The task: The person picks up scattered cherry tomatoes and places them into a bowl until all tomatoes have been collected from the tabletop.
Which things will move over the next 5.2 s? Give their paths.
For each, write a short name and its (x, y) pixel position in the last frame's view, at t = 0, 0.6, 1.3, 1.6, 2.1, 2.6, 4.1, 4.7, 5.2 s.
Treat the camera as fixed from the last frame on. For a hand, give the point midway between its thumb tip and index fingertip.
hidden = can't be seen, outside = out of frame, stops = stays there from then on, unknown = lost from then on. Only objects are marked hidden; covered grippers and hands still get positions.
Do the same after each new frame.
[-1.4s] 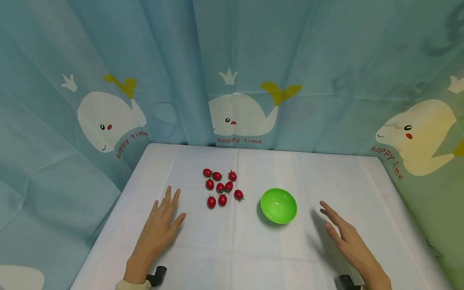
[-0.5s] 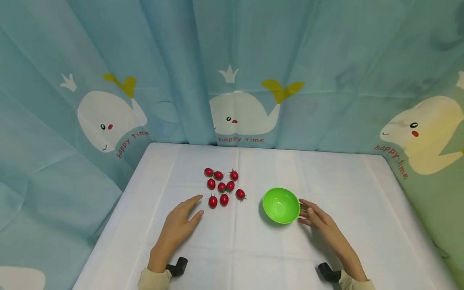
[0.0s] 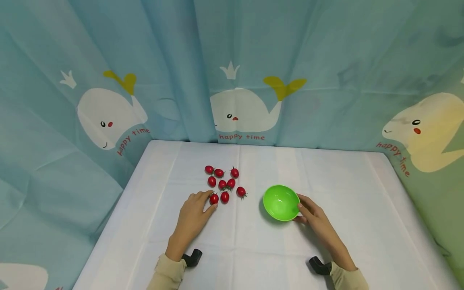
red cherry tomato: (214, 199) (213, 199) (226, 197) (236, 198) (264, 206) (279, 209) (285, 213) (271, 210) (271, 210)
left hand: (214, 200) (214, 200) (225, 199) (237, 200) (265, 209) (280, 210) (285, 212) (278, 204) (244, 199)

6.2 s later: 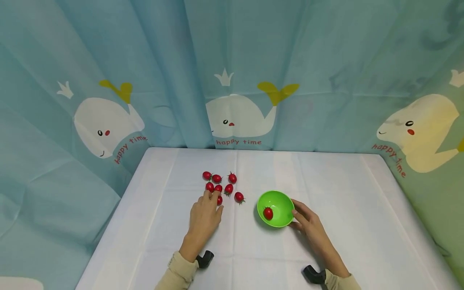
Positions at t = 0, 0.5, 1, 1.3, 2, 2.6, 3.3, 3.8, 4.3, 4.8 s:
red cherry tomato: (219, 201) (217, 201) (216, 200) (216, 201) (215, 198) (214, 198) (235, 201) (250, 201) (267, 200) (273, 201)
left hand: (220, 202) (219, 202) (217, 202) (216, 200) (216, 199) (215, 199) (236, 203) (252, 202) (268, 202) (275, 202)

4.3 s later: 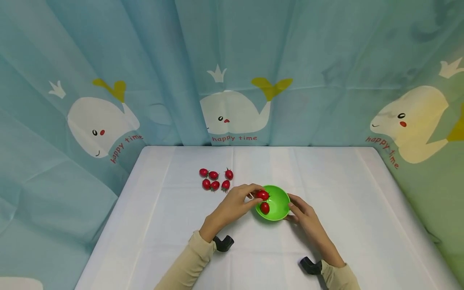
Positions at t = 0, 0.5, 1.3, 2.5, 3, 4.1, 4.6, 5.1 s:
red cherry tomato: (263, 195) (269, 196) (271, 199) (274, 202) stops
red cherry tomato: (204, 172) (204, 172) (204, 172) (204, 172) (204, 172) (202, 174) (199, 169) (213, 166)
left hand: (264, 197) (271, 197) (270, 199) (270, 197) (236, 176) (203, 174) (201, 170) (214, 166)

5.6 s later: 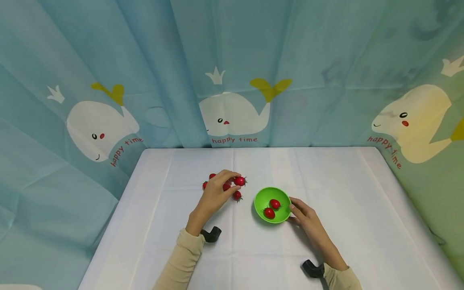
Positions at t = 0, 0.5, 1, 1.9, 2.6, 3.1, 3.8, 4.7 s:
red cherry tomato: (240, 181) (261, 197) (268, 206) (269, 205) hidden hidden hidden (266, 205)
left hand: (240, 183) (262, 199) (270, 208) (266, 204) (267, 205) (269, 205) (269, 204) (246, 190)

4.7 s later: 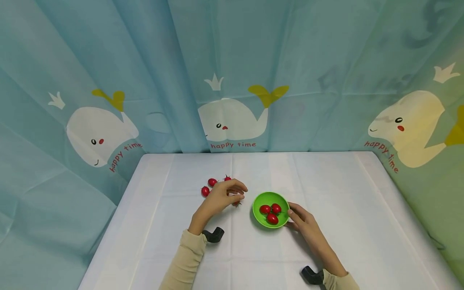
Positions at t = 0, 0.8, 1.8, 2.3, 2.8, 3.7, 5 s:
red cherry tomato: (205, 192) (205, 192) (205, 192) (205, 190) (207, 185) (228, 186) (268, 207)
left hand: (245, 194) (212, 187) (206, 190) (206, 190) (210, 187) (231, 186) (270, 209)

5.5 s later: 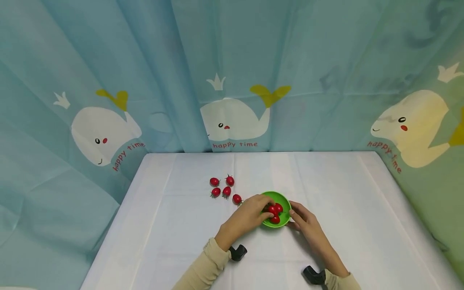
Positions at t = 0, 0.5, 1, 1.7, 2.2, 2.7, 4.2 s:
left hand: (274, 212) (276, 213) (276, 211) (274, 210) (261, 199) (241, 187) (213, 182)

